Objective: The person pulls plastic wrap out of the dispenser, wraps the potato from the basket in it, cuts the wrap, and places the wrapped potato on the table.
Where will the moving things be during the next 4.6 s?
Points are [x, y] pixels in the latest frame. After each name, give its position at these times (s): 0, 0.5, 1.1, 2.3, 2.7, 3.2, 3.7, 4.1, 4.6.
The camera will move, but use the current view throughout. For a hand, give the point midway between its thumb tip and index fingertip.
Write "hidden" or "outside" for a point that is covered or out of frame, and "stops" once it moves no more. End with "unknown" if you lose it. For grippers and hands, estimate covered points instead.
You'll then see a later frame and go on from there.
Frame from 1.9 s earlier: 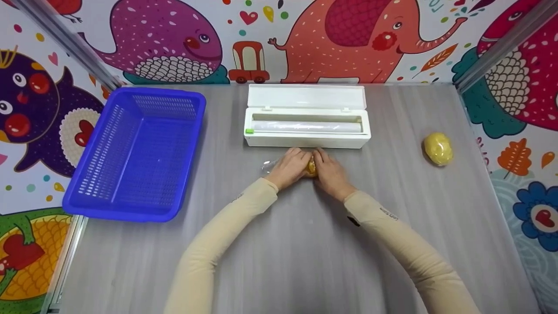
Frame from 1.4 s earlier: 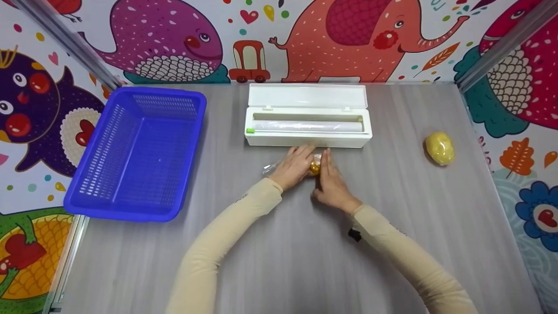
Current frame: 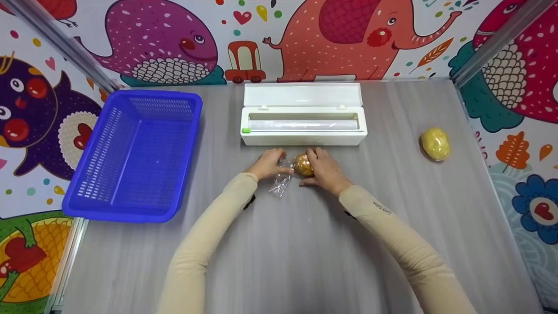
left hand: [290, 169] [290, 172] [292, 172] [310, 185] [309, 188] [313, 187] [308, 167] [306, 170] [302, 178]
right hand: [302, 172] [303, 171] [304, 171] [309, 157] [305, 161] [302, 164] [306, 163] [305, 174] [308, 171]

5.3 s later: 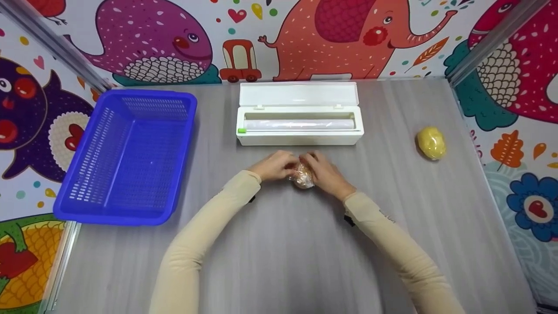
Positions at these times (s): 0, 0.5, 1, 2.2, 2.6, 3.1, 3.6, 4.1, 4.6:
right hand: [303, 166] [303, 170] [303, 178] [306, 182] [307, 182] [299, 175] stops

